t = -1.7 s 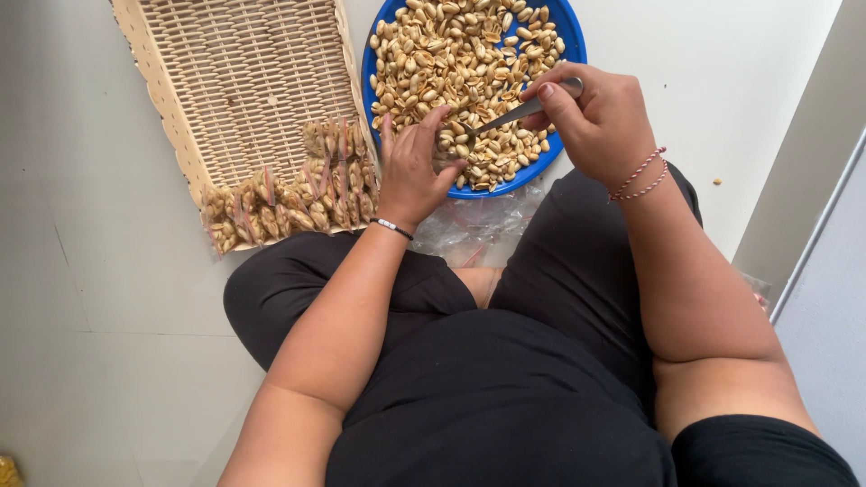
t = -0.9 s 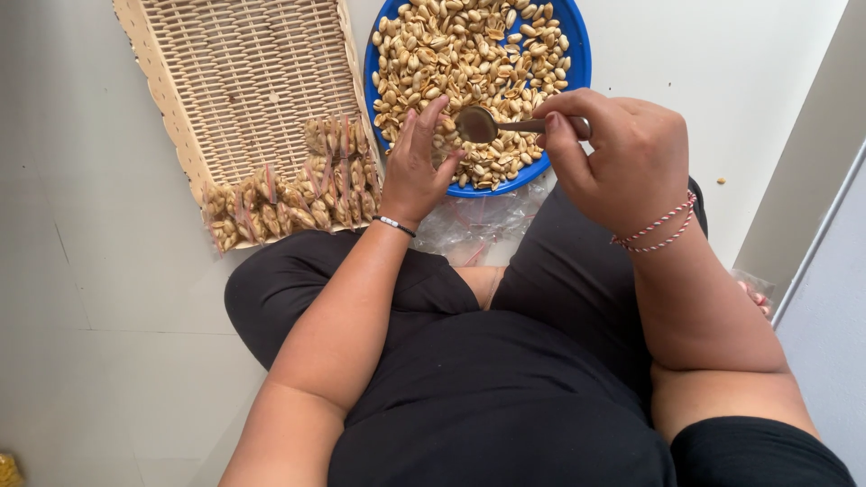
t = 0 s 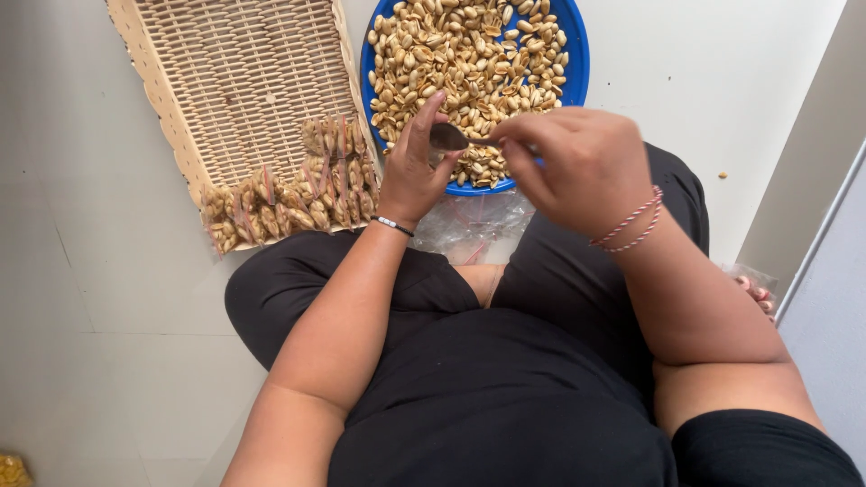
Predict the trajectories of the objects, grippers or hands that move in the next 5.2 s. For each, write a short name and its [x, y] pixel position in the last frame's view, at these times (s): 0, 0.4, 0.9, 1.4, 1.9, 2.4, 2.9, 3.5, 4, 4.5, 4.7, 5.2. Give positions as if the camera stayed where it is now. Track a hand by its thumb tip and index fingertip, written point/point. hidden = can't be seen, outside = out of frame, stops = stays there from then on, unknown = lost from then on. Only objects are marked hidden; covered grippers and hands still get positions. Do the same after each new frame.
metal spoon: [484, 141] [581, 81] [548, 85] [546, 82] [549, 76] [538, 88] [529, 110] [513, 136] [500, 143] [563, 61] [544, 67] [565, 63]
left hand: [459, 157]/[437, 94] [448, 151]/[441, 99] [460, 156]/[435, 95] [476, 165]/[437, 107] [449, 155]/[442, 126] [465, 149]/[446, 114] [474, 160]/[455, 129] [472, 150]/[452, 126] [464, 154]/[455, 129] [457, 149]/[448, 130] stops
right hand: [509, 140]/[503, 137] [633, 42]/[627, 52] [601, 45]/[580, 57] [599, 44]/[580, 55] [611, 34]/[588, 48] [622, 35]/[595, 46] [577, 74]/[568, 79] [544, 129]/[539, 129] [525, 140]/[518, 137] [614, 35]/[604, 37] [588, 39]/[579, 47] [648, 20]/[616, 31]

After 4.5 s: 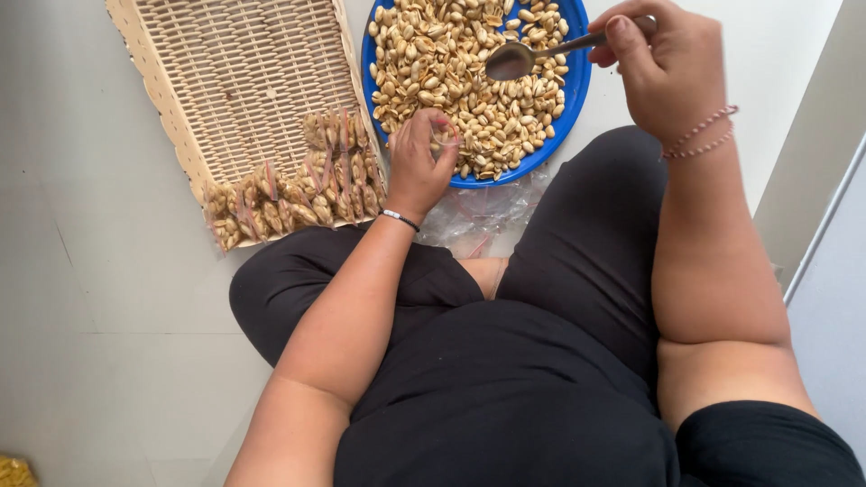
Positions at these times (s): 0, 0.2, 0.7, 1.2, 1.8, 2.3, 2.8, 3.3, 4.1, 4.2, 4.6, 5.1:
metal spoon: [560, 49] [542, 57] [563, 51] [511, 109] [529, 86] [542, 82] [525, 82] [542, 92] stops
left hand: [455, 142]/[445, 122] [451, 139]/[444, 120] [453, 140]/[444, 122] [454, 140]/[441, 119] [452, 139]/[441, 119] [431, 138]/[434, 133] [430, 141]/[433, 143] [435, 147]/[436, 147] [439, 144]/[442, 138] [442, 145]/[442, 134] [439, 147]/[438, 146] [441, 151]/[440, 146]
right hand: [611, 20]/[602, 23] [586, 27]/[577, 35] [647, 5]/[615, 18] [552, 96]/[543, 93] [585, 52]/[572, 58] [589, 108]/[586, 88] [563, 113]/[564, 96] [457, 149]/[459, 146] [470, 146]/[469, 143] [471, 147]/[471, 142] [476, 143]/[476, 138] [474, 142]/[477, 137]

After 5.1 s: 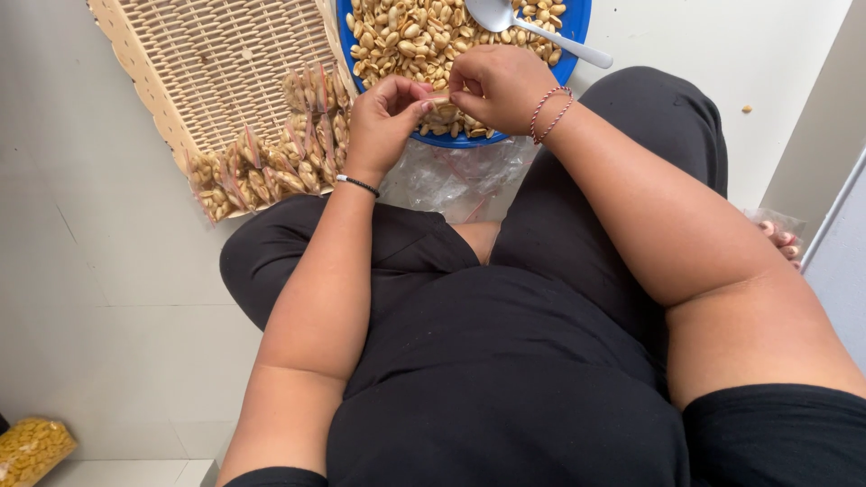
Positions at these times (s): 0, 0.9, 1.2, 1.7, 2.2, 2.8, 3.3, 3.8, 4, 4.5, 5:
small clear plastic bag: [438, 107] [438, 106] [438, 106] [440, 105] [437, 105] [441, 83] [444, 91] [435, 88] [429, 97] [270, 71] [276, 95]
left hand: [426, 109]/[423, 102] [426, 102]/[416, 74] [426, 102]/[416, 74] [433, 102]/[421, 59] [430, 101]/[413, 49] [433, 104]/[430, 86] [440, 112]/[440, 83] [431, 113]/[427, 69] [443, 114]/[431, 71] [281, 80]/[267, 69] [279, 85]/[271, 94]
right hand: [462, 96]/[465, 90] [450, 100]/[460, 92] [456, 97]/[459, 91] [447, 99]/[457, 90] [452, 100]/[457, 90] [452, 77]/[459, 67] [453, 109]/[464, 87] [475, 74]/[447, 27] [451, 85]/[453, 83] [452, 73]/[448, 63] [447, 159]/[444, 158]

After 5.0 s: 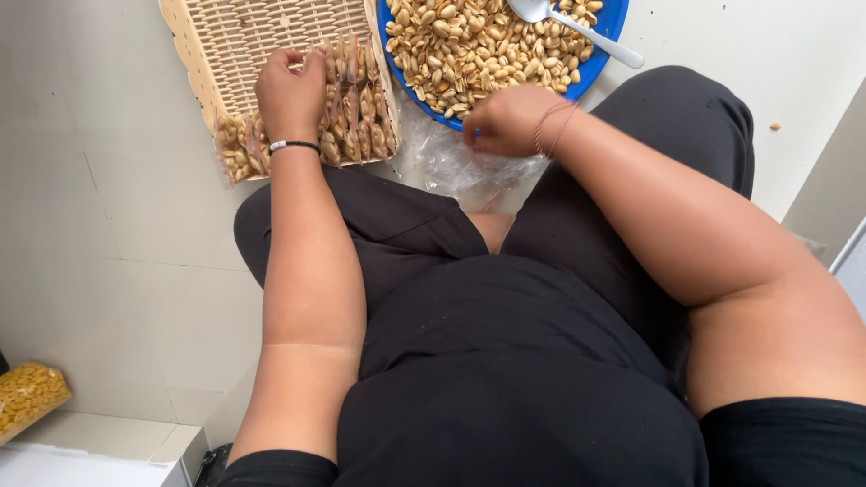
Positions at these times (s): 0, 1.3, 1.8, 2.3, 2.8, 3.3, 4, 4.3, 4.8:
metal spoon: [575, 26] [575, 26] [575, 26] [575, 26] [575, 26] [575, 26] [572, 24] [576, 13] outside
small clear plastic bag: hidden [487, 76] [454, 85] [449, 93] [442, 90] [451, 87] [447, 79] [447, 73] [447, 72]
left hand: [315, 53]/[306, 63] [443, 116]/[463, 97] [444, 90]/[443, 95] [447, 101]/[448, 103] [432, 97]/[426, 108] [468, 100]/[460, 54] [471, 98]/[454, 51] [471, 96]/[453, 47] [469, 93]/[455, 43]
right hand: [478, 145]/[474, 144] [521, 55]/[516, 54] [473, 83]/[488, 71] [463, 98]/[468, 114] [468, 84]/[467, 72] [474, 81]/[471, 73] [598, 52]/[626, 25] [631, 48]/[627, 48] unknown

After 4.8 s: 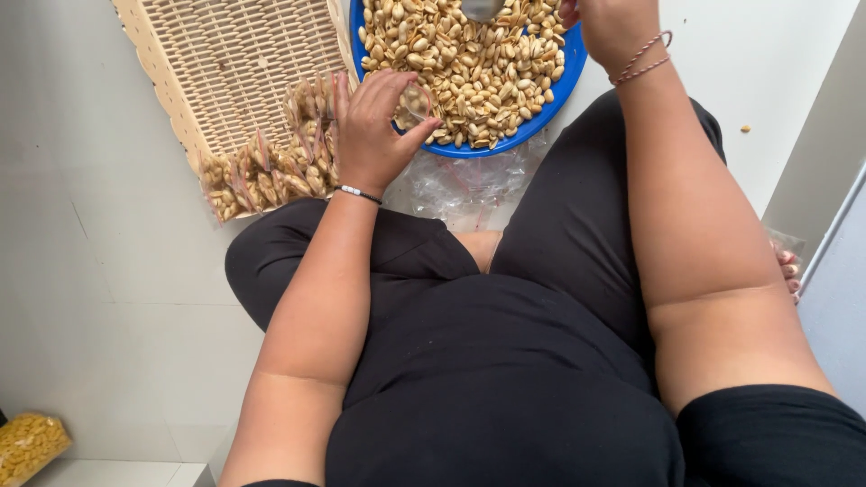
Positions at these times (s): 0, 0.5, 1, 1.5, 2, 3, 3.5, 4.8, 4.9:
metal spoon: [552, 26] [572, 13] [527, 27] [526, 19] [506, 34] [488, 61] [466, 81] [525, 27] [522, 30]

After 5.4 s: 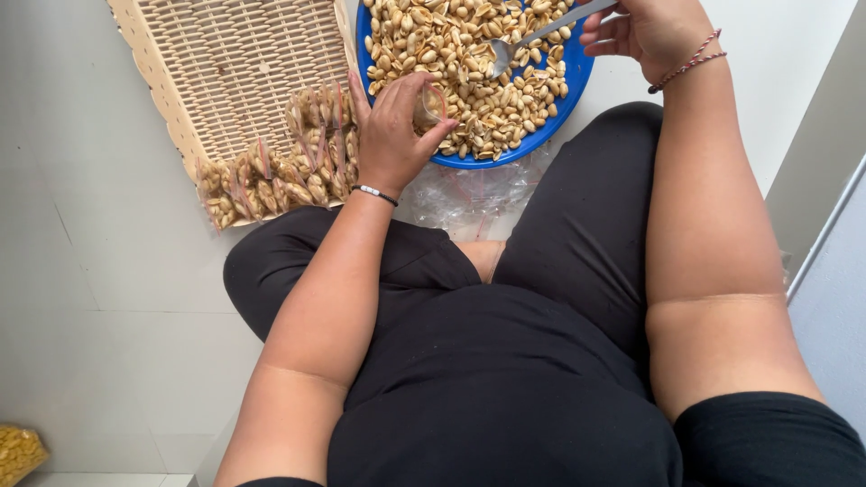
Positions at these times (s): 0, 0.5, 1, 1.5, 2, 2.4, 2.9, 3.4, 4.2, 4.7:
metal spoon: [541, 32] [524, 46] [495, 70] [508, 81] [501, 92] [476, 108] [482, 108] [560, 14] [547, 22] [545, 18]
right hand: outside outside/[571, 1] [530, 30]/[518, 41] [534, 58]/[535, 59] [520, 84]/[522, 88] [482, 112]/[486, 106] [495, 106]/[492, 103] outside outside outside

